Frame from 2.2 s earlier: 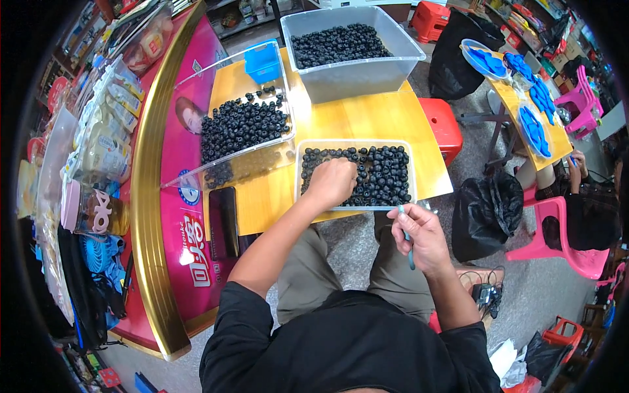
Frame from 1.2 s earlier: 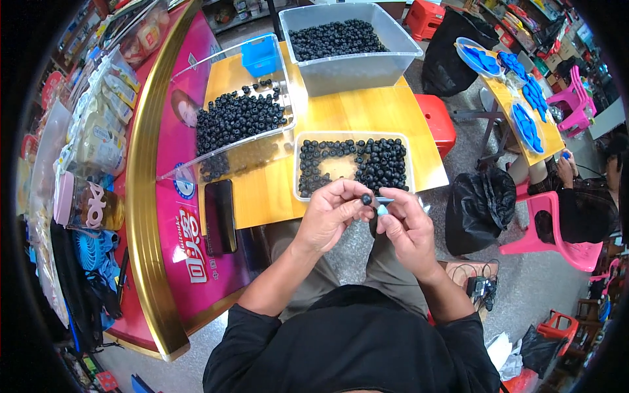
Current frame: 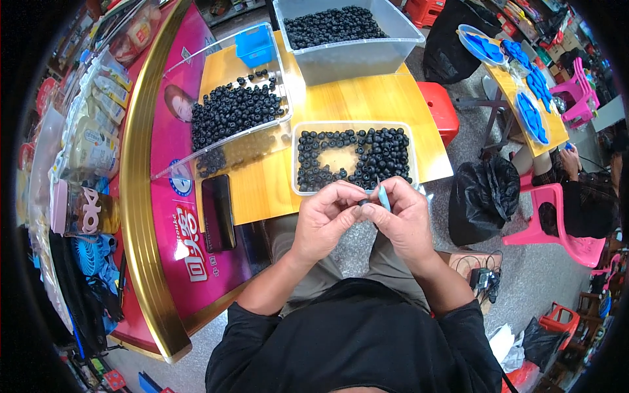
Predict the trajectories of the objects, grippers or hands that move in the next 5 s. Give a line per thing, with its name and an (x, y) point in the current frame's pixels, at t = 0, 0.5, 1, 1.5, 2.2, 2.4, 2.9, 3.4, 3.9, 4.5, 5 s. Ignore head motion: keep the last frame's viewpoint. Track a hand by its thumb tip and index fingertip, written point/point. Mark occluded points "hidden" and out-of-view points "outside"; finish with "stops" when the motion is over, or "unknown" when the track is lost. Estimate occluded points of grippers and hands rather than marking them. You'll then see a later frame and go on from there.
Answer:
small light-blue trimming knife: (384, 200) (384, 203) (372, 220) (372, 223) (378, 204) (400, 210) (404, 213) (412, 213) (388, 205) (370, 227) (376, 222)
small black plastic bead: (363, 203) (361, 203) (359, 206) (357, 210) (354, 212) (272, 153) hidden hidden hidden hidden hidden
small black plastic bead: hidden hidden hidden hidden hidden hidden hidden hidden (362, 203) (361, 213) (359, 218)
left hand: (360, 208)/(363, 197) (356, 206)/(359, 194) (353, 212)/(356, 199) (352, 215)/(356, 202) (348, 217)/(353, 206) (263, 162)/(259, 146) (339, 163)/(341, 156) (345, 168)/(345, 163) (354, 205)/(361, 194) (353, 217)/(355, 204) (352, 222)/(354, 209)
right hand: (366, 207)/(372, 200) (379, 208)/(374, 195) (377, 227)/(369, 203) (379, 225)/(367, 208) (363, 214)/(365, 203) (395, 191)/(385, 191) (401, 194)/(392, 196) (411, 192)/(402, 193) (391, 206)/(385, 195) (370, 235)/(370, 210) (378, 231)/(370, 211)

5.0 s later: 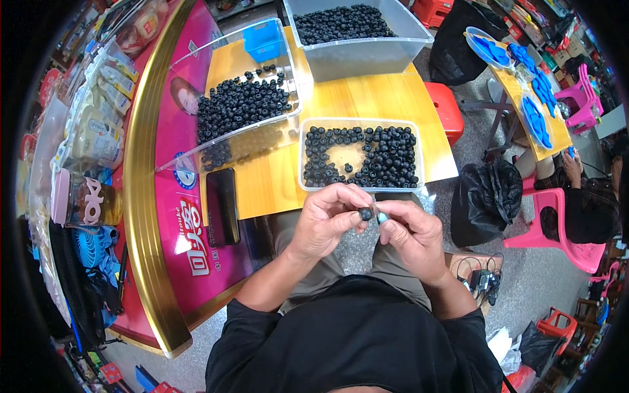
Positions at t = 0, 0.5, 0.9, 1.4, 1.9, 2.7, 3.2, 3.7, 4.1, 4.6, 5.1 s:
small light-blue trimming knife: (382, 219) (391, 204) (412, 207) (372, 216) (369, 221) (371, 223) (387, 212) (409, 190) (404, 194) (405, 191) (393, 199)
small black plastic bead: (366, 214) (357, 205) (235, 128) (360, 199) (359, 208) (359, 211) (365, 219) hidden hidden hidden hidden
left hand: (359, 219)/(361, 205) (348, 206)/(347, 196) (235, 136)/(232, 120) (353, 203)/(354, 190) (351, 213)/(354, 201) (349, 214)/(354, 203) (358, 220)/(360, 209) (227, 118)/(226, 104) (349, 167)/(348, 163) (360, 180)/(358, 174) (374, 206)/(380, 198)
right hand: (385, 228)/(377, 208) (379, 211)/(382, 198) (410, 191)/(399, 190) (376, 219)/(372, 198) (373, 226)/(367, 206) (376, 226)/(368, 212) (369, 223)/(376, 210) (401, 196)/(401, 185) (397, 200)/(396, 192) (390, 199)/(393, 185) (379, 207)/(382, 194)

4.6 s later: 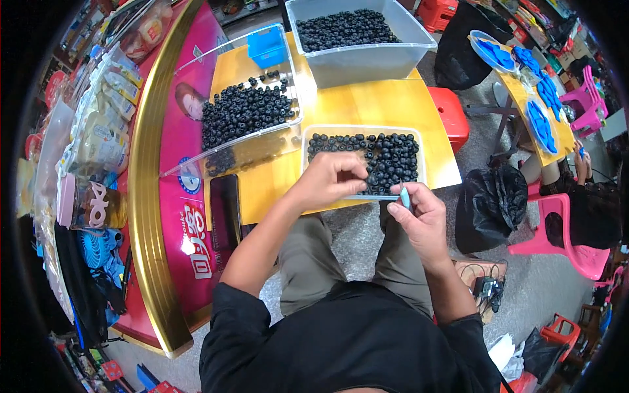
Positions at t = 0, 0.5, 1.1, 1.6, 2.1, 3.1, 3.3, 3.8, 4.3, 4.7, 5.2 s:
small light-blue trimming knife: (406, 199) (393, 208) (389, 219) (391, 218) (386, 216) (373, 224) (381, 220) (395, 207) (398, 207) (396, 207) (392, 213)
small black plastic bead: hidden (376, 208) (372, 221) (365, 224) (359, 219) (357, 227) (357, 223) (307, 190) hidden hidden hidden
left hand: (362, 188)/(359, 182) (374, 215)/(380, 207) (364, 218)/(372, 212) (360, 234)/(364, 216) (352, 225)/(355, 214) (347, 225)/(351, 214) (347, 226)/(354, 216) (298, 191)/(296, 178) (323, 176)/(323, 168) (329, 179)/(326, 176) (353, 195)/(352, 185)
right hand: (390, 207)/(394, 193) (379, 216)/(381, 203) (372, 233)/(371, 216) (371, 233)/(377, 217) (378, 224)/(375, 212) (375, 234)/(369, 215) (379, 231)/(373, 207) (387, 211)/(384, 194) (390, 207)/(386, 194) (388, 211)/(385, 197) (388, 202)/(380, 205)

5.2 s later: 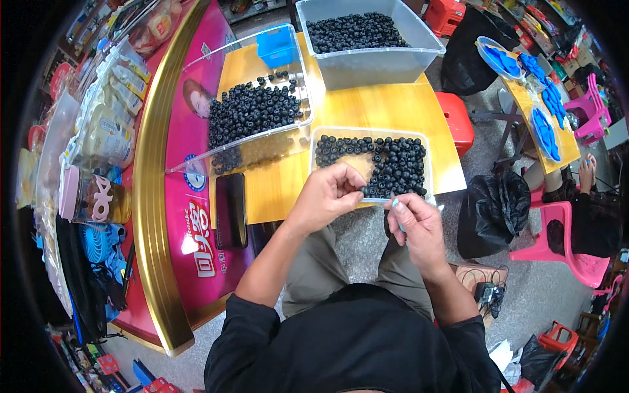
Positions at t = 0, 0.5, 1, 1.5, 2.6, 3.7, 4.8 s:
small light-blue trimming knife: (399, 216) (386, 215) (375, 222) (379, 224) (380, 218) (417, 211) (405, 211)
small black plastic bead: hidden (360, 203) (364, 210) (364, 218) (361, 210) hidden hidden
left hand: (361, 197)/(361, 187) (360, 207)/(359, 198) (358, 217)/(362, 203) (360, 224)/(363, 212) (355, 219)/(360, 205) (240, 119)/(236, 101) (385, 196)/(388, 193)
right hand: (396, 205)/(388, 208) (386, 218)/(383, 202) (375, 229)/(373, 206) (380, 230)/(375, 211) (380, 224)/(378, 203) (418, 201)/(409, 187) (391, 207)/(397, 198)

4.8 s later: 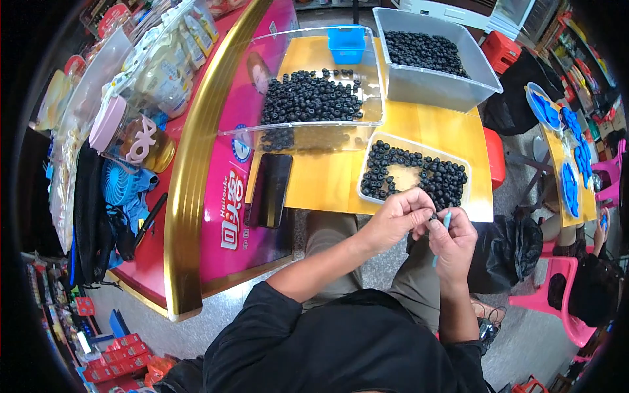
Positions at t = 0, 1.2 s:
small black plastic bead: (434, 217) (419, 231)
left hand: (430, 211)/(433, 209) (414, 232)/(417, 224)
right hand: (433, 222)/(439, 215) (434, 238)/(431, 229)

